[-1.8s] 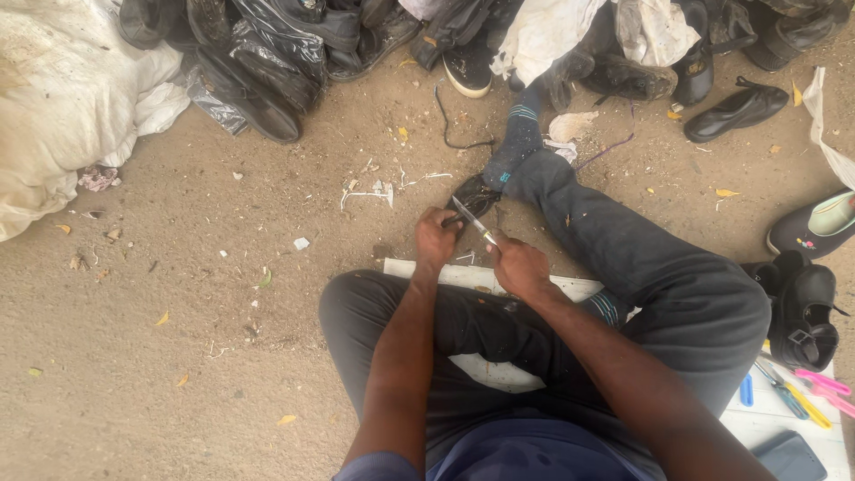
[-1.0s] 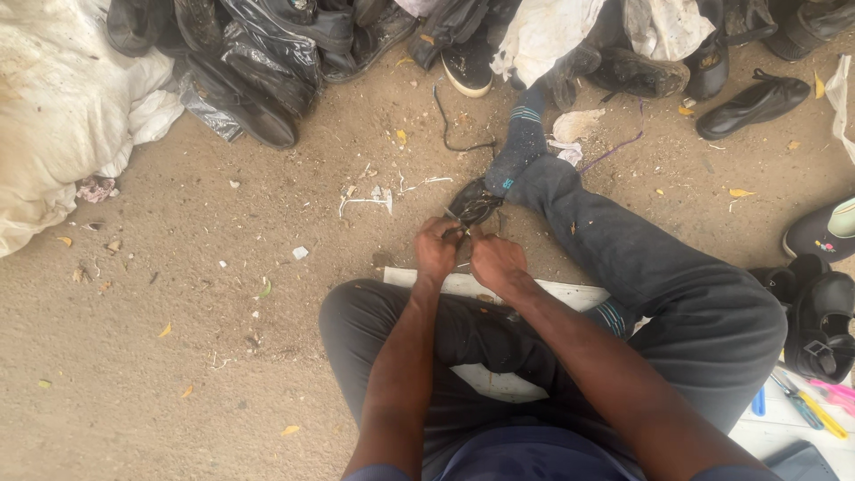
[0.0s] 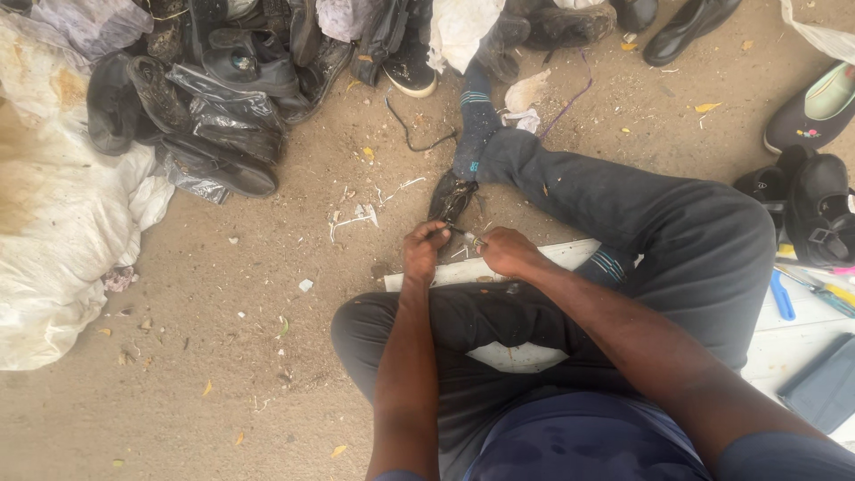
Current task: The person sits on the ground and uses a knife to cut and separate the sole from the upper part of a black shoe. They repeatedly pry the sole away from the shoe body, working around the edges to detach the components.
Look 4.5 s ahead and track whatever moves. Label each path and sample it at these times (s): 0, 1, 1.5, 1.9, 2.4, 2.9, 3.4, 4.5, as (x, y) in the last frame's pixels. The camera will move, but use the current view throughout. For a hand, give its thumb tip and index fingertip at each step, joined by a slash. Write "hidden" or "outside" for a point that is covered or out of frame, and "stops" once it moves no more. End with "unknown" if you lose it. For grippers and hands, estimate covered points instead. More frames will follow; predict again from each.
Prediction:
knife with yellow handle: (469, 238) (468, 244) (489, 259) (490, 267) (491, 278) (503, 269) (500, 281) (493, 234)
black laced shoe upper: (450, 200) (456, 199) (465, 205) (465, 205) (462, 210) (474, 213) (475, 211) (420, 234)
left hand: (449, 233)/(445, 225) (453, 231)/(449, 223) (477, 237)/(474, 228) (477, 239)/(475, 230) (483, 244)/(481, 237) (484, 248)/(487, 241) (478, 239)/(483, 230) (472, 220)/(464, 220)
right hand: (476, 247)/(483, 250) (471, 257)/(476, 265) (488, 273)/(496, 267) (486, 280)/(493, 274) (491, 296)/(499, 290) (498, 279)/(501, 281) (493, 294)/(498, 287) (505, 246)/(505, 236)

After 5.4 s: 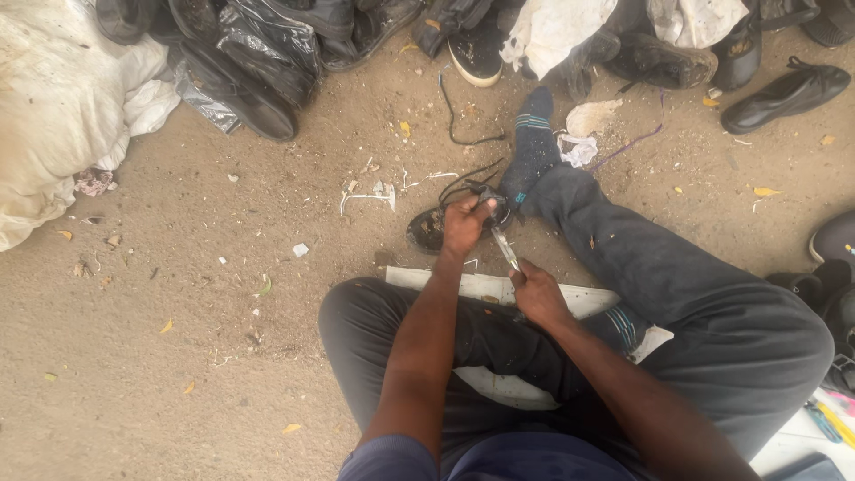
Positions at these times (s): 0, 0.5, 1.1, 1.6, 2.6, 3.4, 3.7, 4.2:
knife with yellow handle: (505, 249) (490, 247) (503, 245) (504, 253) (492, 283) (463, 296) (481, 266) (470, 286)
black laced shoe upper: (452, 216) (461, 204) (482, 205) (491, 202) (487, 195) (455, 198) (420, 216) (427, 205)
left hand: (493, 202)/(498, 203) (472, 187)/(478, 192) (484, 231)/(478, 212) (495, 220)/(491, 216) (493, 211)/(495, 204) (452, 199)/(455, 195) (416, 185)/(397, 189) (475, 216)/(449, 196)
right hand: (511, 269)/(513, 262) (491, 260)/(496, 261) (509, 263)/(509, 249) (512, 269)/(508, 270) (495, 297)/(492, 291) (455, 300)/(452, 303) (475, 298)/(482, 292) (477, 307)/(482, 280)

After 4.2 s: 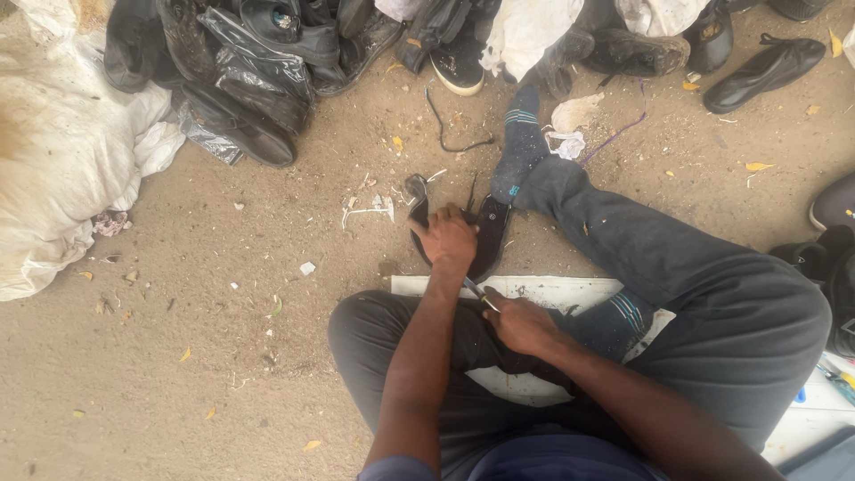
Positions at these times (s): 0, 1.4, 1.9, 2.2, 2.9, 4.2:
knife with yellow handle: (478, 293) (465, 265) (488, 264) (499, 266) (518, 236) (558, 228)
black laced shoe upper: (430, 216) (427, 230) (345, 256) (430, 215) (410, 259) hidden
black shoe sole: (489, 235) (489, 235) (489, 235) (489, 235) (489, 235) (450, 308)
left hand: (477, 224)/(451, 206) (439, 213)/(431, 225) (343, 243)/(343, 247) (474, 215)/(452, 204) (448, 257)/(443, 246) (403, 288)/(403, 296)
right hand: (486, 312)/(489, 285) (472, 278)/(466, 261) (507, 294)/(502, 277) (504, 276)/(499, 255) (511, 264)/(511, 263) (556, 261)/(562, 239)

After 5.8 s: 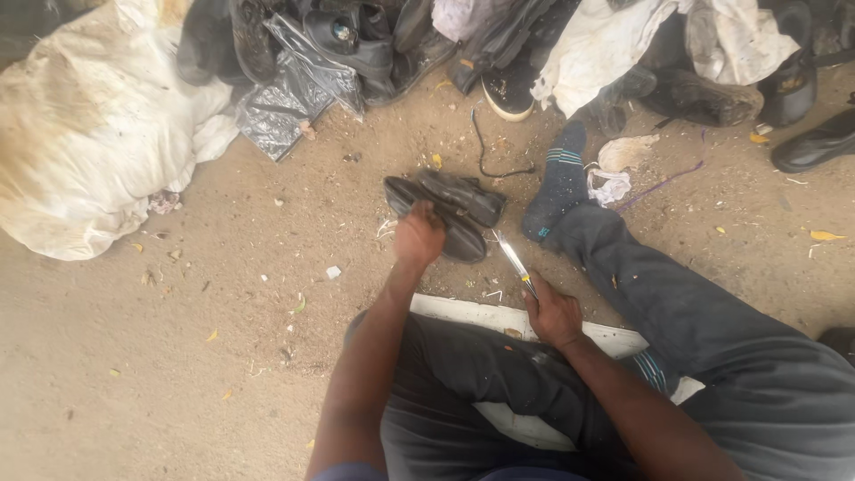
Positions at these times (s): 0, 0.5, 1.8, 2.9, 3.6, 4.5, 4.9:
knife with yellow handle: (514, 262) (545, 338) (516, 279) (518, 296) (499, 310) (515, 316) (550, 309)
black strap shoe: (438, 222) (434, 239) (496, 265) (500, 263) (501, 265) (521, 263) (544, 258)
left hand: (444, 223)/(428, 214) (409, 233)/(405, 212) (500, 287)/(491, 283) (503, 276)/(498, 274) (496, 270)/(496, 264) (508, 288)/(499, 282) (549, 285)/(535, 291)
right hand: (526, 296)/(532, 272) (556, 372)/(557, 340) (528, 308)/(529, 289) (527, 324)/(523, 313) (497, 317)/(499, 302) (512, 328)/(506, 323) (551, 320)/(548, 314)

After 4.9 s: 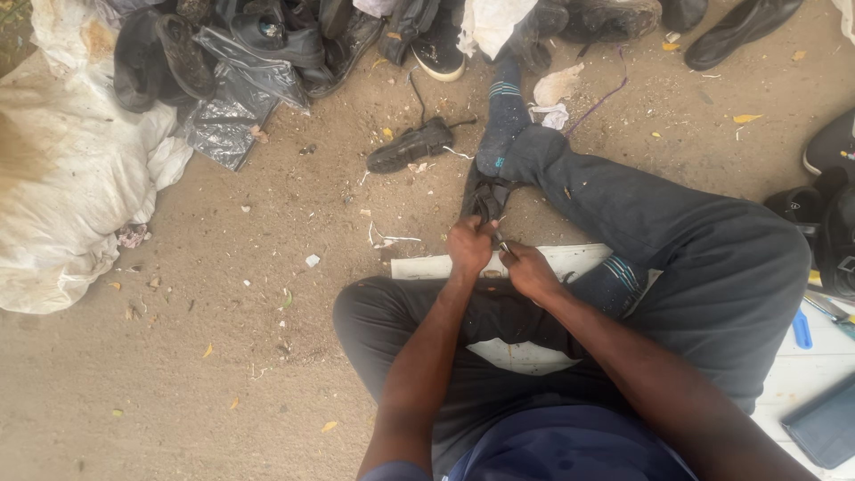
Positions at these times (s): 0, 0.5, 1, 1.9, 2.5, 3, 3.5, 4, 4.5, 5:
knife with yellow handle: (501, 243) (513, 255) (526, 279) (508, 197) (771, 60) (580, 224) (569, 281) (529, 257) (513, 257) (519, 259)
black strap shoe: (485, 198) (497, 201) (514, 210) (490, 223) (494, 225) (506, 215) (511, 199) (512, 204) (512, 203) (517, 209)
black insole: hidden hidden hidden (499, 233) (722, 74) hidden hidden hidden hidden hidden
left hand: (495, 222)/(485, 232) (505, 216)/(501, 223) (507, 209)/(510, 213) (467, 239)/(461, 237) (491, 261)/(482, 248) (497, 264)/(498, 259) (534, 230)/(530, 226) (534, 234)/(528, 231) (517, 195)/(517, 191) (495, 237)/(522, 220)
right hand: (502, 252)/(502, 250) (512, 266)/(515, 259) (523, 289)/(528, 284) (503, 230)/(524, 227) (739, 117)/(755, 138) (583, 252)/(578, 264) (578, 306)/(566, 303) (524, 263)/(519, 274) (506, 264)/(504, 267) (514, 271)/(511, 284)

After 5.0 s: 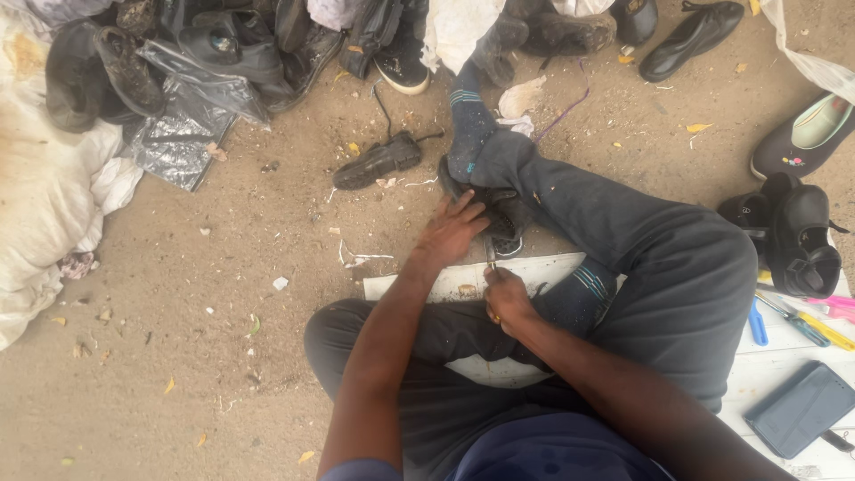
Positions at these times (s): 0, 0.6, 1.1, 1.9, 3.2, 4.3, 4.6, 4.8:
knife with yellow handle: (490, 257) (470, 227) (463, 230) (464, 284) (493, 275) (497, 254) (498, 258) (499, 266)
black strap shoe: (485, 207) (440, 223) (435, 222) (444, 226) (459, 210) (457, 218) stops
left hand: (465, 237)/(491, 218) (453, 214)/(447, 215) (446, 213)/(448, 213) (451, 232)/(426, 225) (457, 220)/(456, 222) (442, 221)/(444, 224) stops
right hand: (486, 269)/(484, 282) (475, 239)/(478, 240) (467, 241)/(472, 248) (476, 296)/(485, 303) (491, 281)/(500, 285) (512, 267)/(514, 277) (514, 268)/(513, 277) (509, 277)/(512, 291)

